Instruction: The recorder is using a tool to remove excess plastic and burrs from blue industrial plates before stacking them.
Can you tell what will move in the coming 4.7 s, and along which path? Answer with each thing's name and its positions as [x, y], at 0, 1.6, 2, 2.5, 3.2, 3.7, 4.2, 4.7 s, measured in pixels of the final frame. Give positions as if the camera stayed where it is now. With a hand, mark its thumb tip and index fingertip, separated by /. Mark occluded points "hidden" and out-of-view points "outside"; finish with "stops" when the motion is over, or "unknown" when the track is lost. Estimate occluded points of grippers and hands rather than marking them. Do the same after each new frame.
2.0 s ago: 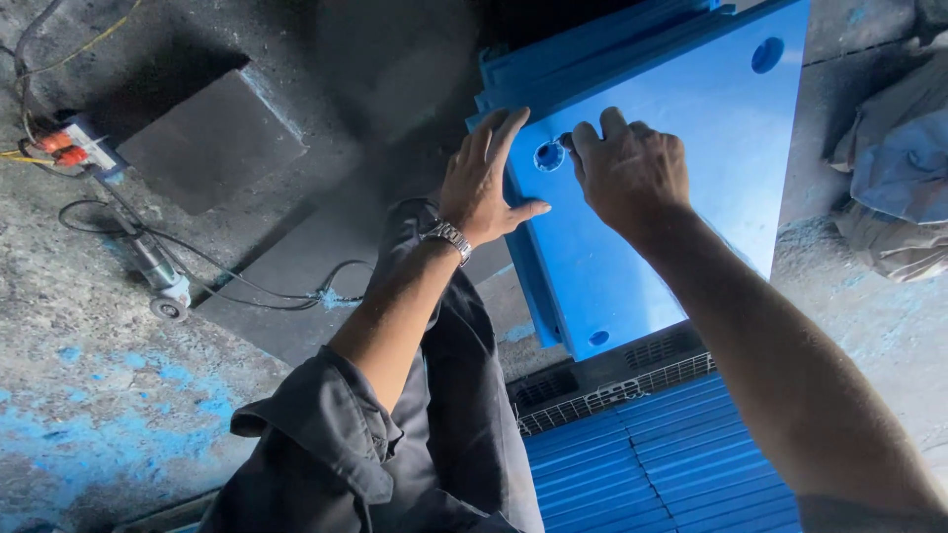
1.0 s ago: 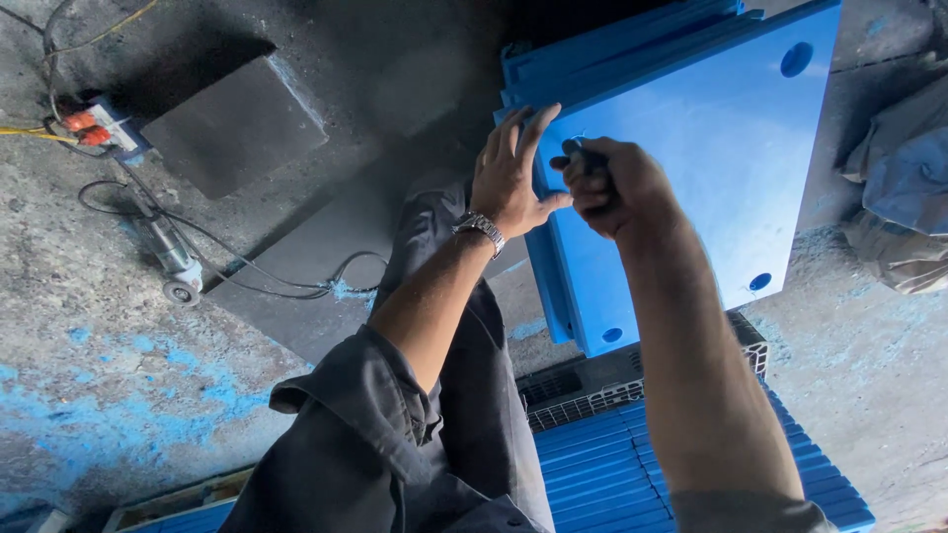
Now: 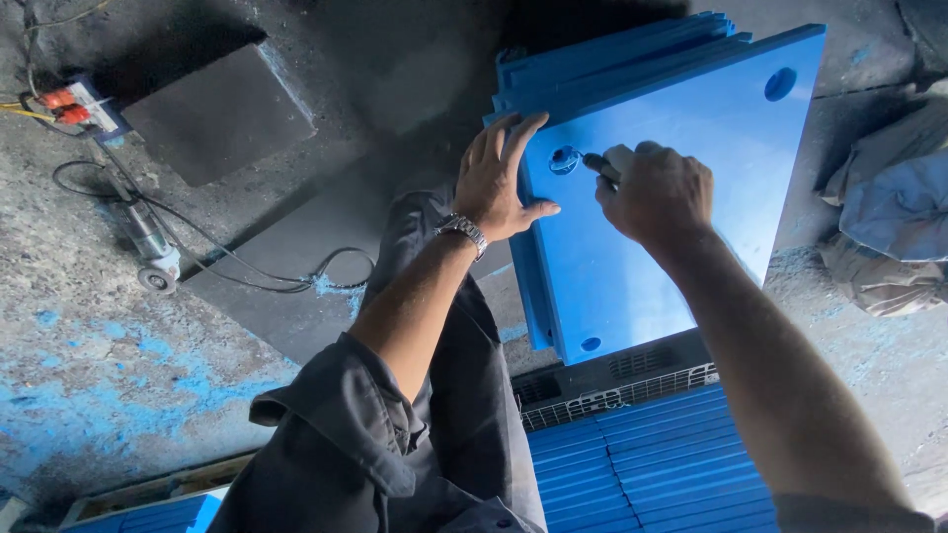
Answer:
black-handled deburring tool: [598, 164] [584, 362] [573, 378] [500, 445] outside outside outside outside
blue plastic plate with corner holes: [675, 190] [680, 222] [619, 257] [605, 406] outside outside outside outside
left hand: [555, 210]/[537, 117] [558, 166]/[540, 126] [452, 242]/[428, 210] unknown
right hand: [599, 184]/[617, 170] [577, 347]/[573, 360] [568, 368]/[570, 383] [503, 449]/[488, 451] outside outside outside outside

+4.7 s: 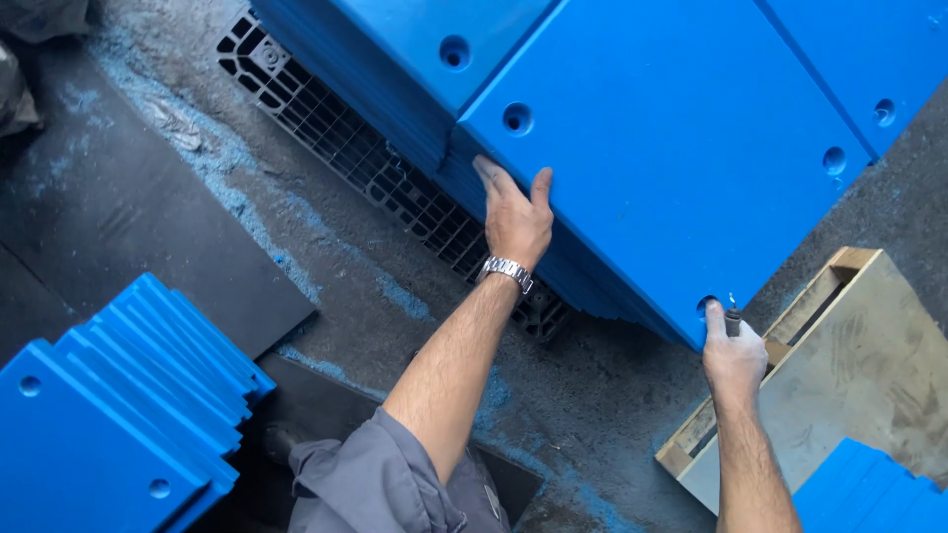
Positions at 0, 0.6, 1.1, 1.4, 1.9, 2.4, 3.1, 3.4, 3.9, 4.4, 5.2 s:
black-handled deburring tool: [732, 321] [467, 382] [141, 498] [135, 492] [161, 481] [153, 509] [144, 513] [125, 482] [142, 469] [142, 477] [56, 419]
blue plastic plate with corner holes: [674, 141] [552, 288] stops
left hand: [541, 175]/[476, 165] outside outside/[47, 521] outside/[35, 531] outside outside outside/[49, 523] outside/[48, 526] outside/[48, 527] outside/[49, 525] [52, 526]/[17, 524]
right hand: [711, 304]/[712, 325] [467, 382]/[468, 394] [137, 512]/[148, 489] [129, 502]/[146, 482] [150, 491]/[176, 476] [146, 497]/[152, 515] [137, 496]/[137, 517] [116, 491]/[138, 470] [143, 483]/[153, 457] [140, 486]/[151, 463] [45, 428]/[69, 411]

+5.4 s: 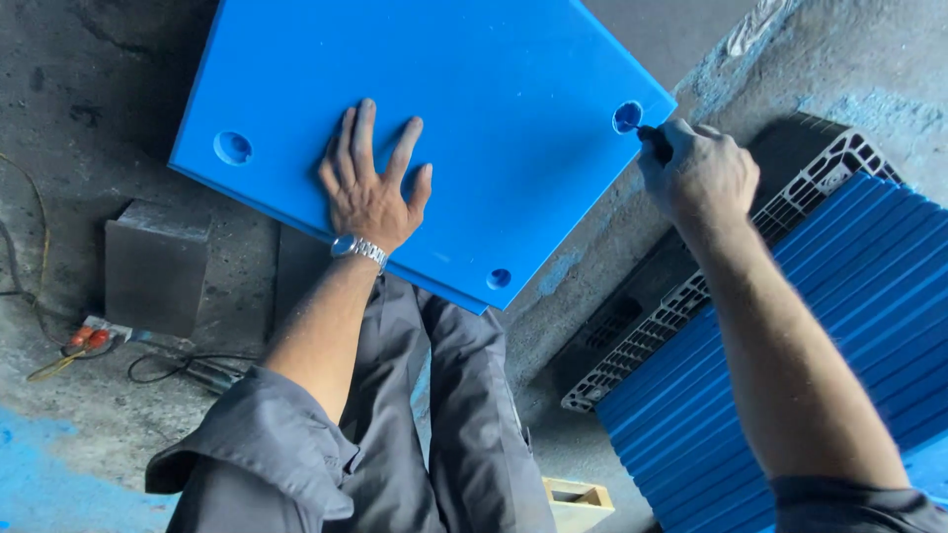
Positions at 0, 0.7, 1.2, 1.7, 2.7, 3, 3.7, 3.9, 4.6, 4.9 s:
black-handled deburring tool: [653, 141] [653, 135] [635, 109] [671, 159] outside outside outside outside [321, 8] [248, 159]
left hand: [428, 167]/[417, 122] [427, 166]/[416, 122] [428, 168]/[419, 122] [427, 166]/[418, 122] [261, 67]/[207, 37] [265, 66]/[219, 42] [257, 63]/[211, 37] [261, 64]/[217, 37] [250, 140]/[193, 98] [283, 198]/[160, 141]
right hand: [645, 148]/[665, 145] [650, 138]/[675, 172] [659, 96]/[630, 112] [677, 133]/[645, 153] outside outside outside outside [304, 31]/[334, 17] [238, 166]/[265, 148]

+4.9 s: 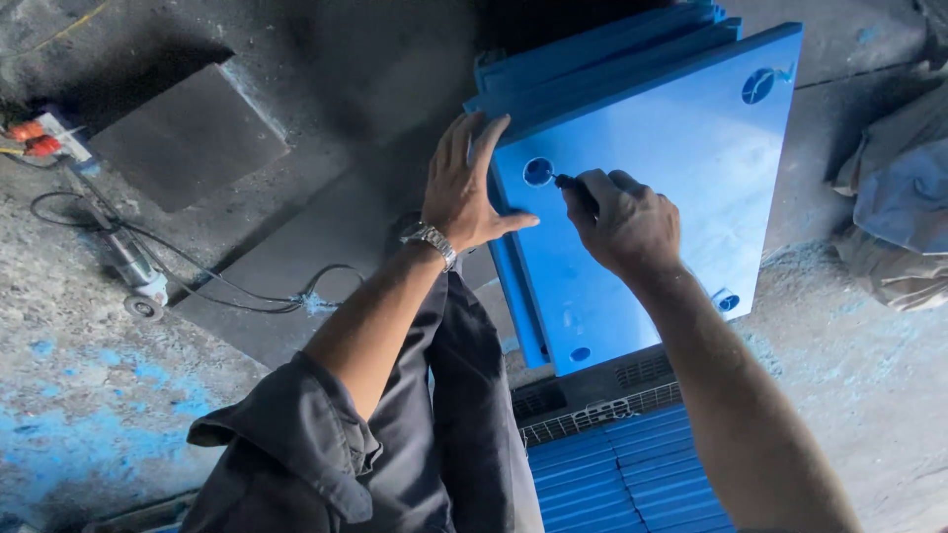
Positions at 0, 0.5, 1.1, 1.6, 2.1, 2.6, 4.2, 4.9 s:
black-handled deburring tool: [573, 190] [568, 174] [546, 168] [575, 262] [588, 368] [585, 366] outside outside
blue plastic plate with corner holes: [649, 200] [649, 200] [649, 200] [649, 200] [644, 208] [615, 209] [505, 501] outside
left hand: [532, 215]/[499, 116] [537, 216]/[496, 119] [530, 212]/[491, 123] [544, 190]/[499, 121] [567, 165]/[559, 113] [540, 81]/[526, 87] unknown
right hand: [568, 191]/[588, 191] [567, 185]/[592, 197] [543, 150]/[532, 168] [585, 241]/[564, 257] [576, 353]/[576, 366] [582, 349]/[571, 363] outside outside

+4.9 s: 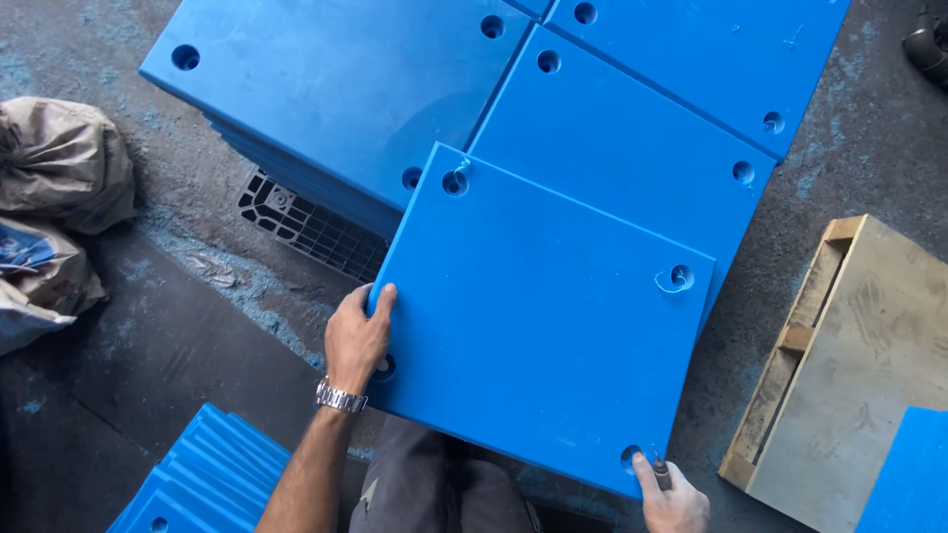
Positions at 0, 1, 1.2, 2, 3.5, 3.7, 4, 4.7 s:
black-handled deburring tool: [661, 472] [567, 188] [575, 144] outside outside [580, 22] [480, 219] [339, 505]
blue plastic plate with corner holes: [545, 315] outside outside outside outside outside outside hidden
blue plastic plate with corner holes: [160, 518] [160, 518] [160, 518] [160, 518] [160, 518] [160, 518] [160, 518] outside
left hand: [388, 285]/[375, 287] [393, 95]/[343, 33] [404, 67]/outside outside [425, 115]/[403, 81] [431, 134]/[413, 100] [414, 154]/[402, 123] outside
right hand: [642, 457]/[647, 480] [549, 175]/[555, 216] [556, 131]/[566, 170] outside outside [555, 19]/[575, 28] [464, 211]/[475, 212] [327, 520]/[334, 497]

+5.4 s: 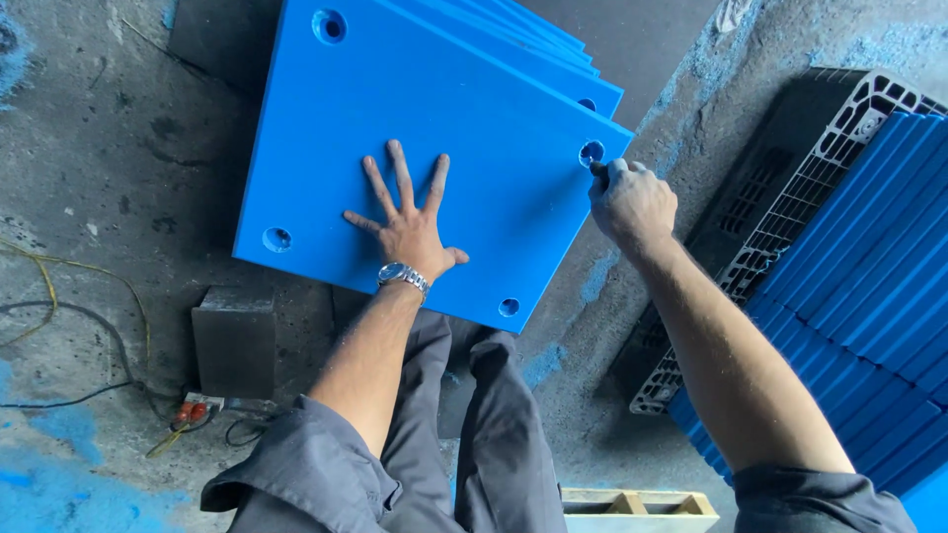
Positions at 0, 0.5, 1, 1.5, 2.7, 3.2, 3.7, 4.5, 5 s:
black-handled deburring tool: [598, 172] [590, 159] [624, 155] [586, 179] [622, 144] [601, 195] [538, 330] [527, 315] [500, 331]
left hand: [470, 264]/[447, 161] [470, 261]/[449, 157] [470, 263]/[451, 160] [471, 264]/[451, 160] [471, 264]/[449, 161] [470, 264]/[449, 160] [462, 262]/[441, 179] [414, 309]/[436, 226] [410, 291]/[440, 224]
right hand: [597, 181]/[613, 186] [595, 157]/[613, 179] [622, 161]/[645, 176] [585, 172]/[585, 196] [630, 163]/[638, 144] [596, 178]/[592, 202] [532, 326]/[539, 322] [525, 325]/[546, 322] [497, 328]/[501, 358]

